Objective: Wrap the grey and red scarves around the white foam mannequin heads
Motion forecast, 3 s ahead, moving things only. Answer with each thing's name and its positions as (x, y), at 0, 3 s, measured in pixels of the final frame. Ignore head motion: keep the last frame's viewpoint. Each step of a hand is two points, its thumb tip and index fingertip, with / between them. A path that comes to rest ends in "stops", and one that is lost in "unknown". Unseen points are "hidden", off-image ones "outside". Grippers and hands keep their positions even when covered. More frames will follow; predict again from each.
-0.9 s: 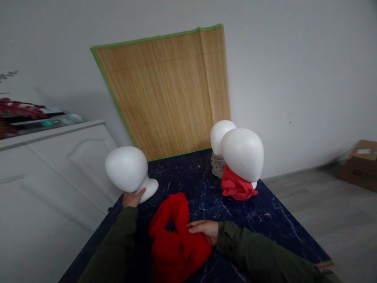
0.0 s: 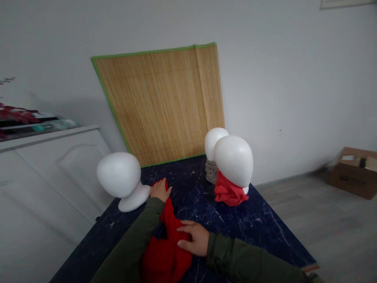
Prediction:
white foam mannequin head: (234, 161) (161, 208)
deep red scarf: (167, 245) outside
left hand: (172, 187)/(168, 179) (156, 232)/(155, 216)

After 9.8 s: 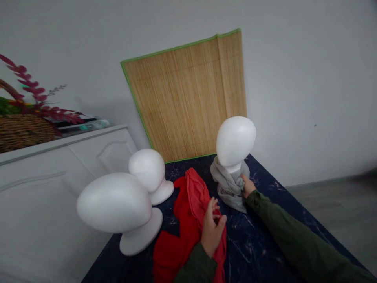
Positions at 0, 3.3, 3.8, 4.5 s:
white foam mannequin head: (236, 143) outside (80, 250) (80, 250)
grey scarf: (230, 185) (216, 222) (213, 222) (206, 219)
left hand: (222, 216)/(214, 200) outside outside/(174, 270) (201, 219)/(207, 211)
right hand: (241, 173)/(237, 175) (227, 225)/(231, 239) (221, 260)/(223, 246) (233, 218)/(225, 219)

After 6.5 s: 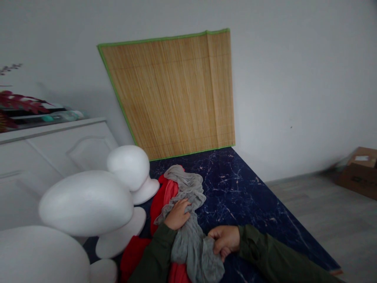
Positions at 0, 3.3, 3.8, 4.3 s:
white foam mannequin head: (41, 259) (209, 175) stops
grey scarf: (191, 224) hidden hidden outside
left hand: (186, 213)/(192, 205) (219, 207)/(207, 189) outside outside

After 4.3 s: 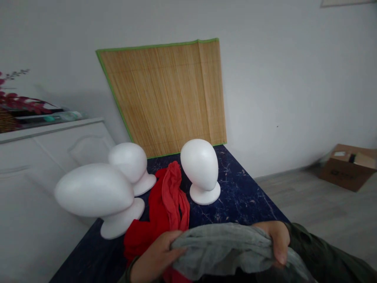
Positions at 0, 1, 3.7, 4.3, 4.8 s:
grey scarf: (230, 250) (211, 236) (226, 176) (216, 199) (221, 201)
left hand: (187, 248)/(190, 246) (171, 230)/(180, 217) (183, 202)/(187, 190) (205, 207)/(211, 194) (213, 215)/(216, 193)
right hand: (285, 265)/(258, 265) (242, 225)/(235, 233) (223, 188)/(224, 176) (219, 192)/(215, 199) (212, 205)/(206, 201)

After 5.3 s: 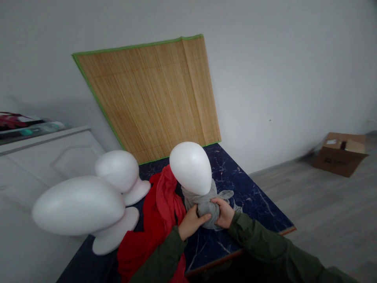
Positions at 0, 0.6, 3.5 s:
coral red scarf: (168, 204) (168, 204) (198, 235)
grey scarf: (208, 208) (189, 215) (208, 174)
left hand: (209, 215)/(208, 204) (181, 202)/(179, 196) (188, 192)/(203, 203)
right hand: (209, 201)/(203, 205) (217, 193)/(215, 186) (221, 206)/(213, 203)

